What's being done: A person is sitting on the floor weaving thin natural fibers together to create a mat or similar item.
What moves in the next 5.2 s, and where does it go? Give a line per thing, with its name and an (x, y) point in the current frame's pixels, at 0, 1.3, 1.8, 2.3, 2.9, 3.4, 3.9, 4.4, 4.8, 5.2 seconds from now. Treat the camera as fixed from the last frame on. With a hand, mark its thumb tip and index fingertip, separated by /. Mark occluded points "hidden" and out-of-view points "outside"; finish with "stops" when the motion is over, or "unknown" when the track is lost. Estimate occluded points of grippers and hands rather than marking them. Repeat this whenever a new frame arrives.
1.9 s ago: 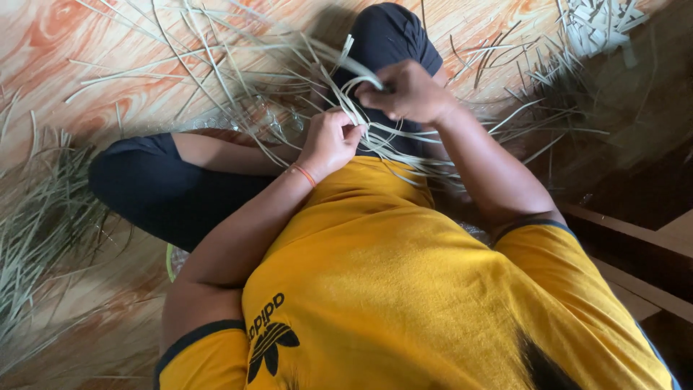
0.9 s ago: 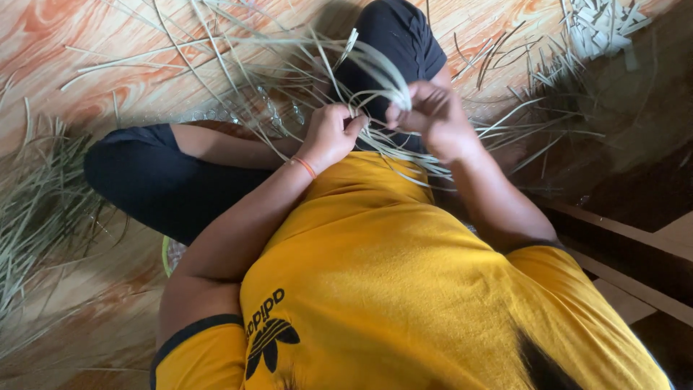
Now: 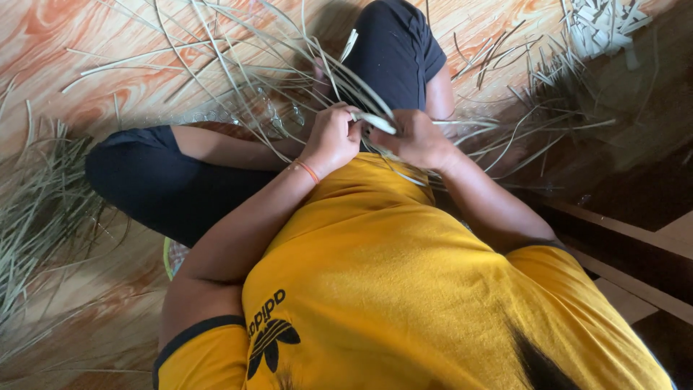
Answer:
left hand: (361, 123)/(362, 123) (359, 124)/(360, 124) (361, 123)/(357, 123) (370, 109)/(358, 121) (366, 115)/(363, 113) (214, 3)/(228, 6) (380, 120)/(362, 116) (376, 118)/(356, 132) (368, 123)/(362, 126) (365, 121)/(363, 121)
right hand: (370, 137)/(382, 140) (367, 149)/(381, 145) (554, 30)/(556, 10) (680, 46)/outside (370, 148)/(366, 142) (378, 141)/(374, 139) (377, 136)/(377, 139) (383, 148)/(384, 140) (385, 39)/(369, 29) (381, 45)/(374, 42)

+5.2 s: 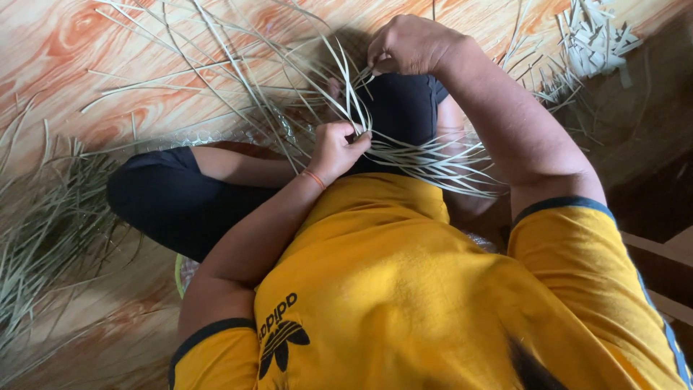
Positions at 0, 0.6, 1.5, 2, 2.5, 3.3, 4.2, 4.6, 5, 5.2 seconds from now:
left hand: (366, 137)/(363, 137) (367, 142)/(365, 141) (365, 138)/(365, 136) (363, 151)/(364, 130) (356, 133)/(347, 129) (355, 133)/(358, 131) (356, 134)/(355, 139) (355, 132)/(347, 147) (354, 134)/(359, 141) (350, 129)/(351, 146)
right hand: (379, 67)/(372, 64) (396, 65)/(388, 57) (378, 76)/(365, 71) (377, 118)/(364, 117) (373, 125)/(364, 121) (391, 109)/(387, 104) (352, 123)/(347, 118) (356, 122)/(350, 114) (363, 146)/(376, 150) (363, 148)/(374, 153)

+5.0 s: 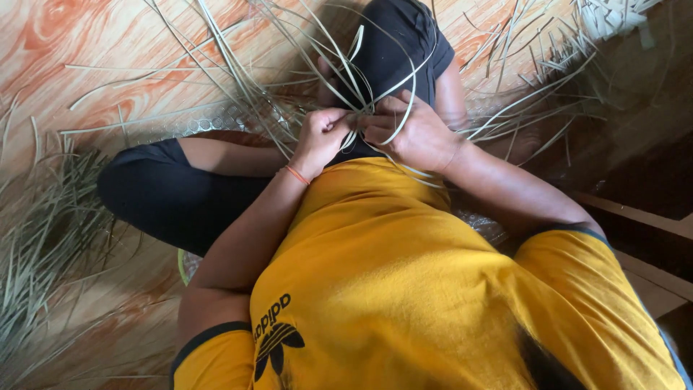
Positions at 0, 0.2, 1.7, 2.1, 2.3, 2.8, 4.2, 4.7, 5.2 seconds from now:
right hand: (360, 135)/(374, 138) (359, 137)/(372, 141) (381, 119)/(380, 111) (376, 127)/(377, 120) (384, 114)/(384, 111) (387, 108)/(380, 102) (382, 123)/(372, 112) (374, 128)/(365, 114) (374, 127)/(362, 128)

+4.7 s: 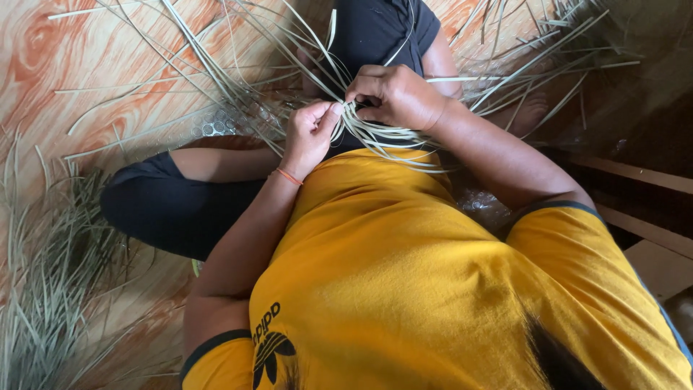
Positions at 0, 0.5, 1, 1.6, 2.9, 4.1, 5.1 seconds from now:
partly woven bundle of pale fiber strips: (348, 110) (347, 116) (349, 112) (353, 114) (349, 130) (344, 125) (351, 125)
left hand: (338, 108)/(340, 124) (340, 111)/(345, 119) (342, 115)/(344, 116) (347, 114)/(345, 120) (345, 110)/(341, 132) (339, 124)/(344, 118) (344, 128)/(349, 120)
right hand: (364, 115)/(352, 102) (362, 115)/(349, 118) (347, 105)/(340, 104) (357, 106)/(348, 106) (361, 129)/(354, 132) (360, 110)/(356, 107) (353, 107)/(353, 105)

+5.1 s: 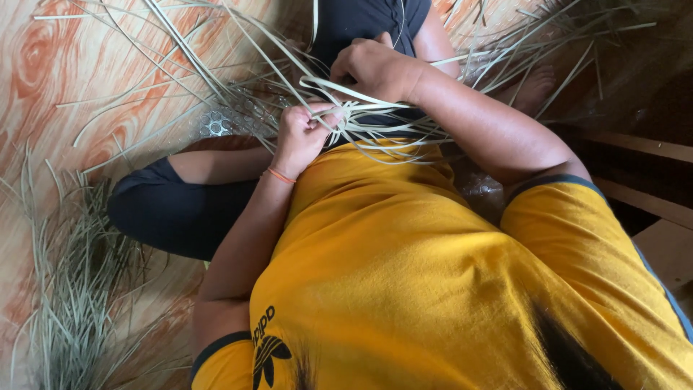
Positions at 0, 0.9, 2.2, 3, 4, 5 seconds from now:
partly woven bundle of pale fiber strips: (344, 114) (339, 120) (344, 121) (344, 119) (341, 97) (337, 95)
left hand: (336, 118)/(341, 109) (330, 116)/(337, 120) (338, 122)/(342, 115) (344, 109)/(341, 112) (332, 92)/(328, 94) (330, 77)/(329, 84)
right hand: (344, 94)/(345, 92) (364, 120)/(357, 117) (340, 81)/(337, 76) (352, 133)/(373, 134) outside (344, 123)/(343, 115)

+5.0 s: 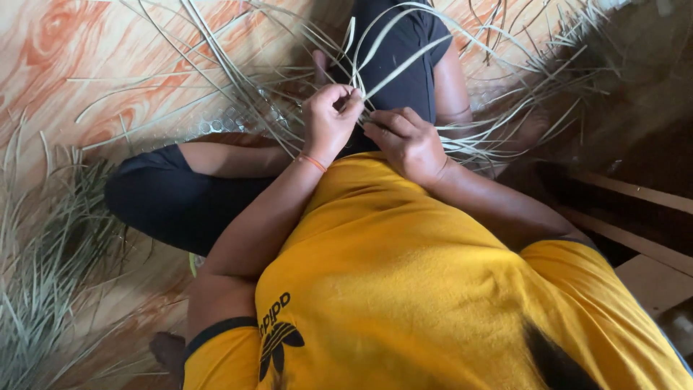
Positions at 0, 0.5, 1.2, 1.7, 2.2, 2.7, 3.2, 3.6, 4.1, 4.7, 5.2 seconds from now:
partly woven bundle of pale fiber strips: (362, 108) (359, 109) (365, 106) (366, 108) (367, 106) (380, 103) (388, 101) (361, 114) (232, 211) (98, 360) (98, 360)
left hand: (356, 92)/(353, 99) (345, 86)/(349, 92) (348, 100)/(337, 128) (345, 96)/(342, 121) (348, 82)/(352, 102) (360, 97)/(356, 101) (356, 94)/(360, 102) (292, 45)/(294, 53) (247, 98)/(248, 98) (105, 276)/(106, 275) (160, 234)/(161, 235)
right hand: (367, 134)/(365, 127) (372, 130)/(368, 130) (374, 129)/(371, 130) (373, 129)/(373, 131) (376, 127)/(372, 129) (382, 125)/(380, 128) (389, 131)/(384, 134) (388, 142)/(381, 138) (356, 168)/(350, 144) (357, 52)/(356, 38) (339, 61)/(332, 44)

